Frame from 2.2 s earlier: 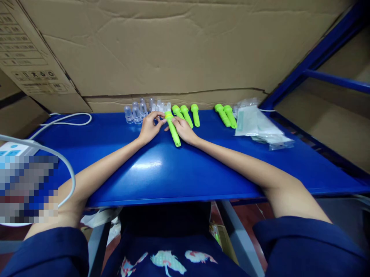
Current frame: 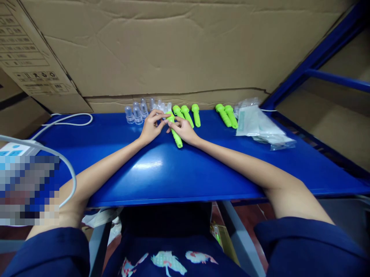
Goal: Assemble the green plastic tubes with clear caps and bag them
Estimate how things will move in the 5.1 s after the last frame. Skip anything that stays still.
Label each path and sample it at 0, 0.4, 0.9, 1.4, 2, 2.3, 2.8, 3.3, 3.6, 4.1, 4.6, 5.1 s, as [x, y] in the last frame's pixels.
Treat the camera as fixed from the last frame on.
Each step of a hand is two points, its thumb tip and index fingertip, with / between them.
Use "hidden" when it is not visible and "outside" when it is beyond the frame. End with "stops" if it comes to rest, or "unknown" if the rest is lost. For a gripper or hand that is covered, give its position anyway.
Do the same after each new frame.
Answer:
green plastic tube: [175, 131] [175, 131] [175, 131] [176, 131] [176, 131] [176, 131] [176, 131] [176, 131] [175, 130] [175, 130] [184, 115] [202, 109]
right hand: [165, 122]/[166, 122] [165, 124]/[166, 122] [164, 123]/[167, 123] [164, 124]/[166, 123] [164, 125]/[167, 123] [165, 124]/[167, 123] [165, 124]/[167, 123] [165, 125]/[166, 123] [165, 124]/[168, 119] [166, 120]/[169, 117] [177, 105]/[184, 96] [200, 101]/[205, 96]

